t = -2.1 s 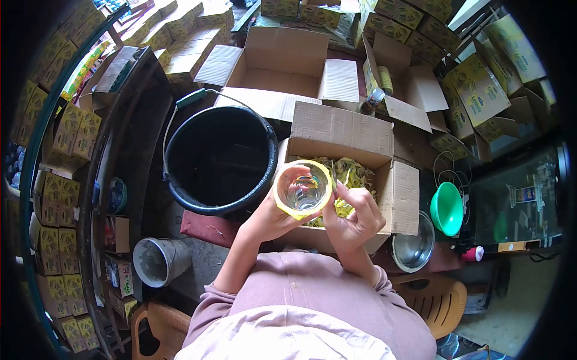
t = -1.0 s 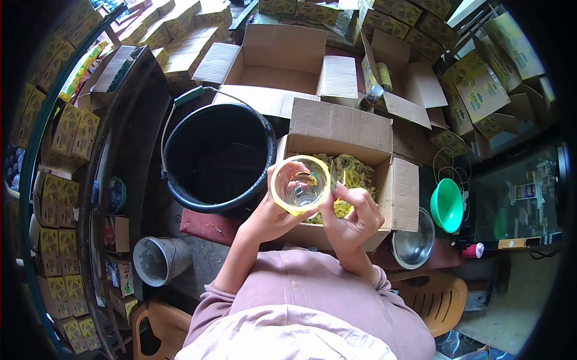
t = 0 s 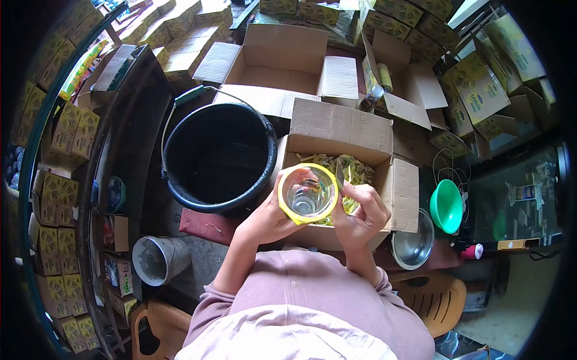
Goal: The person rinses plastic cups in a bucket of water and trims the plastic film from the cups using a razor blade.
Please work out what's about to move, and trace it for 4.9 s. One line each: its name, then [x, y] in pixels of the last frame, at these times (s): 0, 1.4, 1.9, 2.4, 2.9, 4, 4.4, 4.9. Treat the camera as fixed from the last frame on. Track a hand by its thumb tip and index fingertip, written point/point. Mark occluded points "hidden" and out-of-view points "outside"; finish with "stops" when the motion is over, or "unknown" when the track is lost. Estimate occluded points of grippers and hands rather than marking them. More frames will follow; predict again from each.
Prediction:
left hand: [313, 218]/[305, 171] [317, 220]/[309, 179] [319, 207]/[308, 161] [323, 210]/[311, 168] [321, 223]/[321, 183] [321, 221]/[317, 178] [318, 211]/[305, 167] [321, 220]/[315, 178]

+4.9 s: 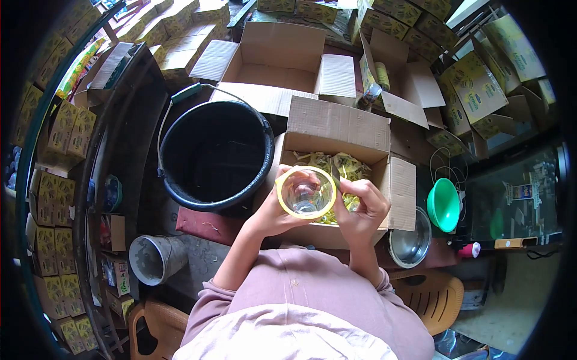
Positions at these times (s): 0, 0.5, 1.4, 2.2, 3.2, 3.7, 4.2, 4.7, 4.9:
clear plastic cup with yellow rim: [306, 193] [307, 182] [309, 195] [310, 194] [312, 204] [313, 186] [313, 187] [315, 196] [312, 197]
razor blade: [336, 175] [337, 180] [340, 178] [342, 182] [338, 182] [343, 186] [343, 188] [346, 182] [342, 187]
left hand: [319, 218]/[313, 176] [319, 205]/[309, 161] [319, 219]/[317, 180] [322, 219]/[317, 176] [319, 232]/[323, 185] [324, 212]/[315, 164] [329, 212]/[315, 166] [323, 222]/[322, 179] [319, 224]/[322, 181]
right hand: [334, 191]/[341, 181] [334, 193]/[341, 188] [337, 194]/[344, 186] [336, 196]/[344, 192] stops

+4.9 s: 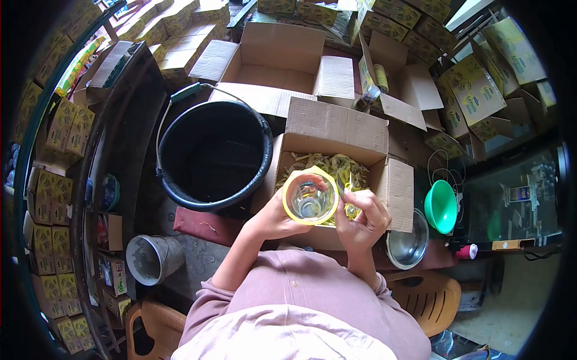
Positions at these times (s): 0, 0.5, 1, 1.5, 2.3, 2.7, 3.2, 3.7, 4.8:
clear plastic cup with yellow rim: [311, 197] [308, 192] [311, 199] [304, 200] [303, 201] [302, 189] [305, 194] [305, 193] [309, 203]
razor blade: [341, 187] [339, 190] [340, 183] [331, 184] [330, 182] [335, 186] stops
left hand: [317, 224]/[321, 181] [317, 218]/[316, 173] [317, 224]/[321, 181] [318, 226]/[320, 187] [315, 225]/[317, 186] [317, 213]/[308, 168] [317, 216]/[310, 170] [316, 216]/[308, 169] [319, 224]/[312, 175]

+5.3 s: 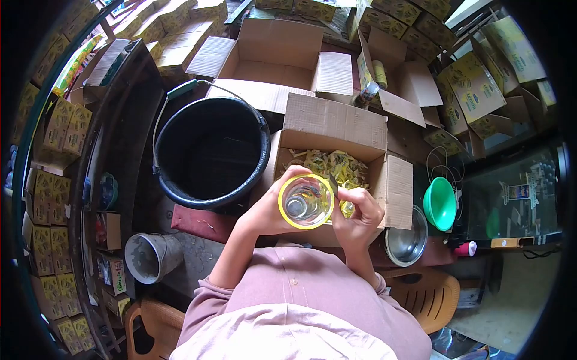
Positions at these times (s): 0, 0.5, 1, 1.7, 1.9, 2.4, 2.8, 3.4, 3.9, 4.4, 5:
clear plastic cup with yellow rim: [306, 202] [308, 206] [307, 202] [297, 192] [299, 187] [301, 184] [302, 187] [305, 193] [306, 196] [303, 192] [256, 173]
razor blade: [334, 184] [335, 185] [336, 184] [337, 189] [344, 173] [332, 185] [332, 181] [341, 178] [335, 184] [342, 186] [422, 195]
left hand: [315, 225]/[313, 174] [315, 231]/[319, 177] [313, 230]/[321, 186] [305, 220]/[310, 177] [311, 216]/[311, 172] [315, 211]/[312, 167] [313, 214]/[308, 163] [313, 221]/[313, 166] [312, 222]/[314, 170] [312, 217]/[310, 164] [248, 172]/[248, 143]
right hand: [332, 197]/[338, 193] [332, 198]/[339, 193] [334, 198]/[340, 191] [344, 197]/[353, 165] [343, 189]/[354, 169] [330, 194]/[337, 185] [331, 193]/[335, 183] [337, 190]/[344, 181] [333, 195]/[337, 187] [337, 197]/[346, 187] [416, 200]/[425, 198]

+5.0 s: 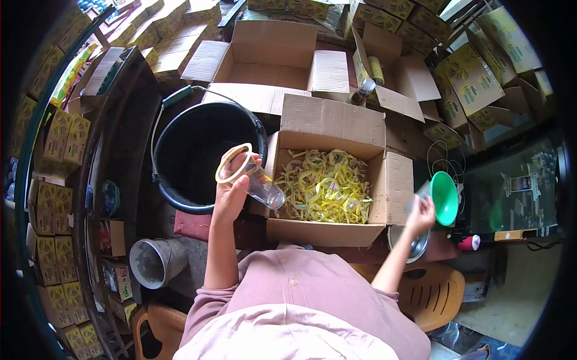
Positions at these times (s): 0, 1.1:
clear plastic cup with yellow rim: [252, 177] [211, 157]
left hand: [244, 177]/[244, 148] [197, 165]/[211, 151]
right hand: [417, 196]/[426, 194] [415, 228]/[414, 224]

